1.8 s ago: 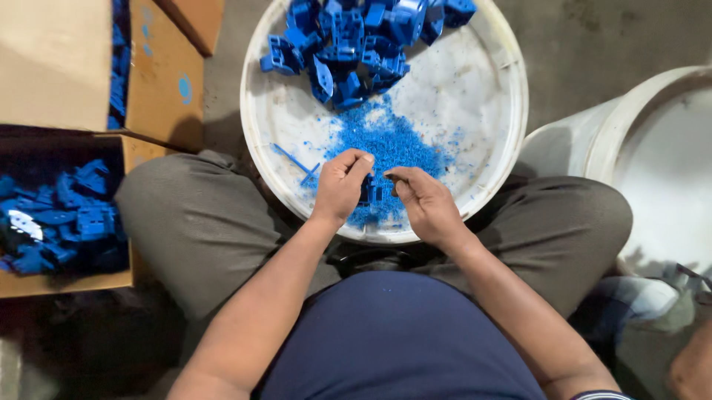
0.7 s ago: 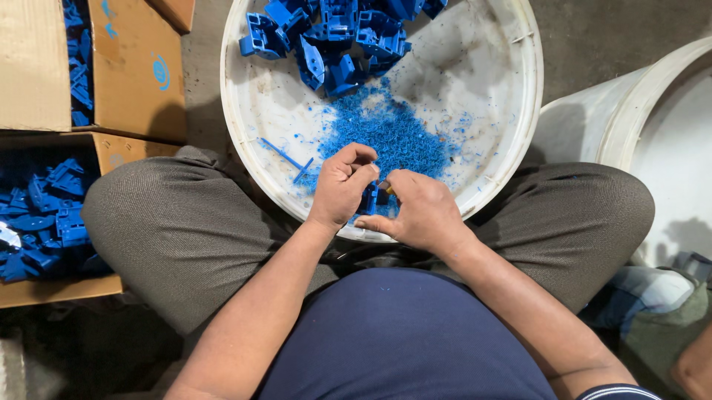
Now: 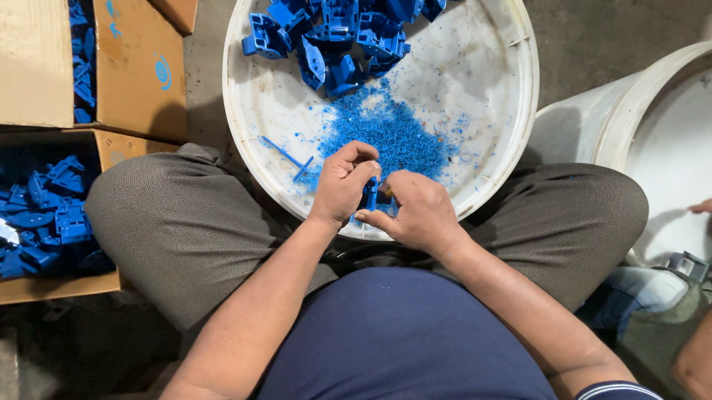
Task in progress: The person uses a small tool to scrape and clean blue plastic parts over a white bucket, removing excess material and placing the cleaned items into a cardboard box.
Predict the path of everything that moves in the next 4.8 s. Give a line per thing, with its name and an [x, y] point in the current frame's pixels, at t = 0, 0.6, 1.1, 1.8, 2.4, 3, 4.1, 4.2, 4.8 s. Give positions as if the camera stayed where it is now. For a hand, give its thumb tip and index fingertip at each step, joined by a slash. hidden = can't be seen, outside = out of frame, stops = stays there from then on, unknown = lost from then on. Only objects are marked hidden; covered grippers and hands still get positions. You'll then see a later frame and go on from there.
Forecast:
small yellow-handled scraping tool: [387, 191] [387, 201] [387, 196] [388, 202] [388, 211] [406, 174] [399, 178] [399, 180] [397, 184]
left hand: [375, 166]/[379, 161] [377, 167]/[380, 165] [377, 167]/[382, 164] [375, 165]/[379, 164] [373, 165]/[375, 164] [369, 153]/[373, 171] [376, 154]/[377, 173] [378, 153]/[376, 175] [379, 155]/[375, 179]
right hand: [358, 219]/[392, 197] [357, 220]/[391, 206] [357, 220]/[393, 203] [357, 219]/[397, 209] [359, 217]/[395, 216] [377, 198]/[399, 177] [365, 217]/[403, 183] [364, 218]/[402, 183] [364, 219]/[402, 189]

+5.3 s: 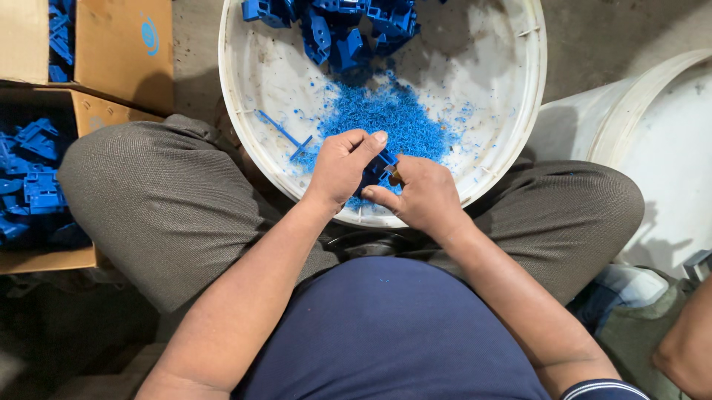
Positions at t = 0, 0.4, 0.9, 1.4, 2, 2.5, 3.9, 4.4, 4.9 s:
blue molded plastic part: [377, 172] [371, 153] [377, 146] [374, 147] [361, 163] [364, 166] [369, 162] [371, 168] [372, 171]
small yellow-handled scraping tool: [395, 176] [400, 167] [398, 164] [398, 172] [377, 169] [376, 171] [403, 158] [393, 165] [393, 168]
left hand: [383, 134]/[373, 162] [366, 139]/[374, 141] [368, 157]/[371, 153] [374, 145]/[373, 145] [361, 121]/[354, 143] [367, 121]/[354, 149] [380, 126]/[371, 143] [384, 132]/[370, 149] [387, 131]/[371, 151]
right hand: [364, 195]/[400, 183] [373, 177]/[400, 177] [371, 174]/[398, 172] [373, 174]/[403, 184] [378, 176]/[375, 171] [378, 176]/[377, 172] [371, 188]/[394, 155] [363, 195]/[395, 169] [362, 202]/[395, 169]

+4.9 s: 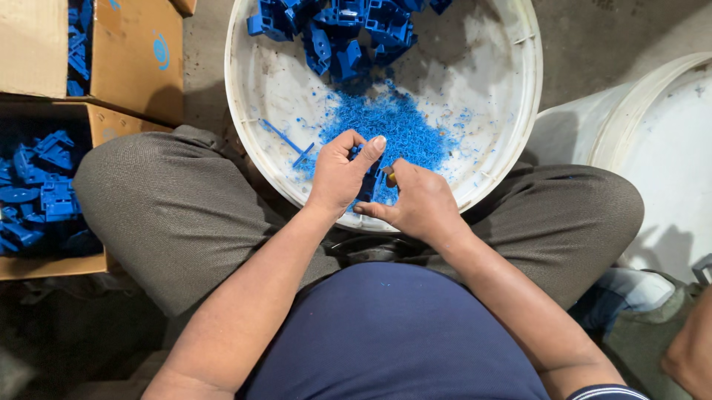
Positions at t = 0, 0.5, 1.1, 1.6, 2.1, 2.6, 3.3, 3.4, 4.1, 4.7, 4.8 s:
blue molded plastic part: [370, 180] [372, 176] [370, 174] [372, 174] [372, 174] [366, 168] [372, 159] [371, 159] [379, 181] [370, 168] [370, 167]
small yellow-handled scraping tool: [390, 177] [389, 183] [392, 183] [387, 193] [390, 187] [390, 189] [396, 183] [396, 184] [410, 167] [395, 173] [393, 174]
left hand: [383, 141]/[369, 160] [384, 140]/[368, 159] [380, 136]/[367, 157] [379, 136]/[368, 156] [376, 136]/[368, 157] [361, 129]/[364, 148] [348, 129]/[359, 143] [347, 128]/[359, 143] [380, 142]/[374, 157] [363, 129]/[360, 148] [364, 130]/[361, 149]
right hand: [361, 211]/[393, 178] [359, 207]/[394, 189] [359, 206]/[394, 186] [361, 203]/[399, 199] [360, 203]/[393, 190] [364, 194]/[397, 197] [374, 180]/[393, 193] [374, 181]/[392, 193] [394, 162]/[403, 168] [366, 197]/[389, 170] [364, 195]/[387, 174]

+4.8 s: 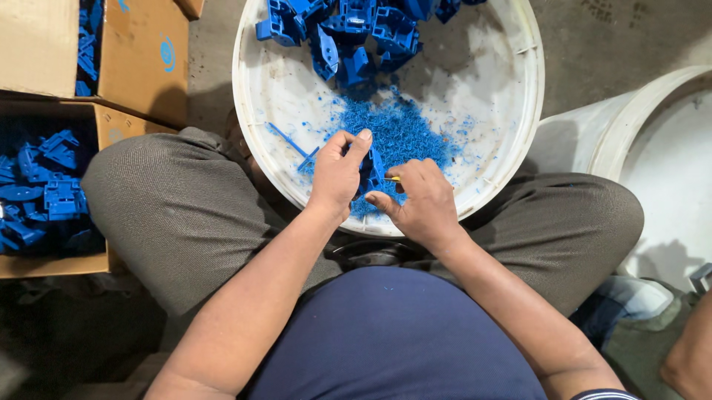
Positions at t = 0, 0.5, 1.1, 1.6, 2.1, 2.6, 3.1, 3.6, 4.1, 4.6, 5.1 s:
small yellow-handled scraping tool: [394, 179] [391, 179] [392, 181] [391, 190] [403, 184] [392, 190] [390, 198] [407, 173] [399, 178] [394, 180] [390, 192]
left hand: [366, 134]/[363, 153] [367, 135]/[364, 154] [367, 134]/[365, 154] [375, 138]/[371, 156] [366, 143]/[372, 149] [360, 132]/[361, 165] [364, 133]/[361, 166] [378, 150]/[361, 156] stops
right hand: [365, 199]/[389, 178] [367, 199]/[389, 180] [366, 199]/[391, 180] [366, 206]/[394, 197] [372, 195]/[400, 190] [364, 204]/[393, 194] [367, 203]/[399, 210] [387, 178]/[394, 180] [368, 213]/[392, 182] [362, 218]/[394, 184] [360, 211]/[401, 203]

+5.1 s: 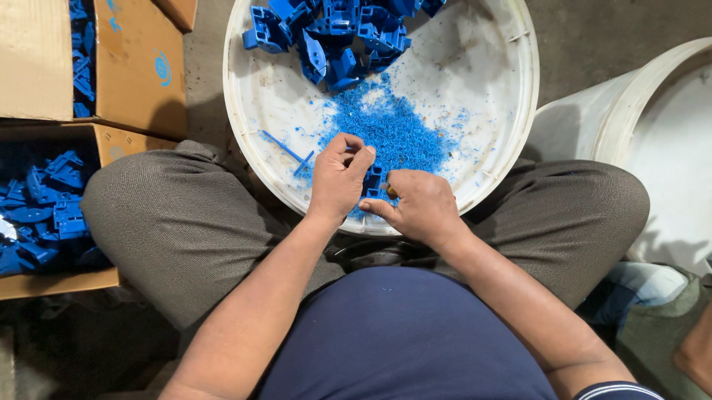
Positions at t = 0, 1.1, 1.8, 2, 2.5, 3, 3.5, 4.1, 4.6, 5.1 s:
blue molded plastic part: [370, 181] [376, 171] [375, 178] [375, 177] [376, 178] [375, 174] [396, 168] [367, 170] stops
small yellow-handled scraping tool: [389, 189] [403, 170] [403, 171] [403, 168] [397, 177] [399, 170] [419, 168] [394, 174] [387, 175] [393, 173]
left hand: [371, 150]/[367, 153] [368, 150]/[371, 160] [370, 150]/[367, 162] [370, 150]/[366, 162] [372, 152]/[368, 164] [377, 152]/[372, 165] [397, 141]/[392, 155] [352, 138]/[350, 164] [364, 145]/[359, 164] [362, 145]/[361, 157]
right hand: [360, 209]/[402, 199] [382, 180]/[394, 174] [370, 197]/[402, 183] [369, 198]/[402, 182] [368, 196]/[402, 187] [371, 194]/[407, 178] [393, 180]/[420, 175] [366, 192]/[391, 184] [363, 195]/[390, 182] [368, 184]/[389, 178]

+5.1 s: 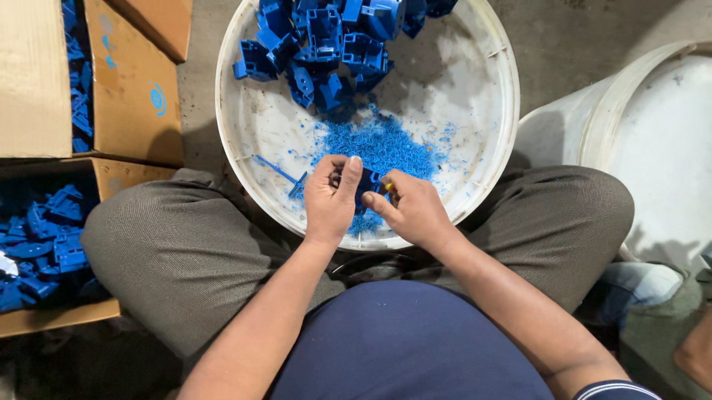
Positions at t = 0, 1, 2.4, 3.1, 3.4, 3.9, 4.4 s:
small yellow-handled scraping tool: [388, 187] [388, 195] [380, 198] [382, 198] [384, 195] [381, 199] [382, 205]
right hand: [364, 200]/[384, 192] [363, 202]/[389, 201] [355, 229]/[384, 199] [356, 225]/[389, 205] [355, 227]/[388, 200] [352, 226]/[386, 202] [355, 223]/[388, 208]

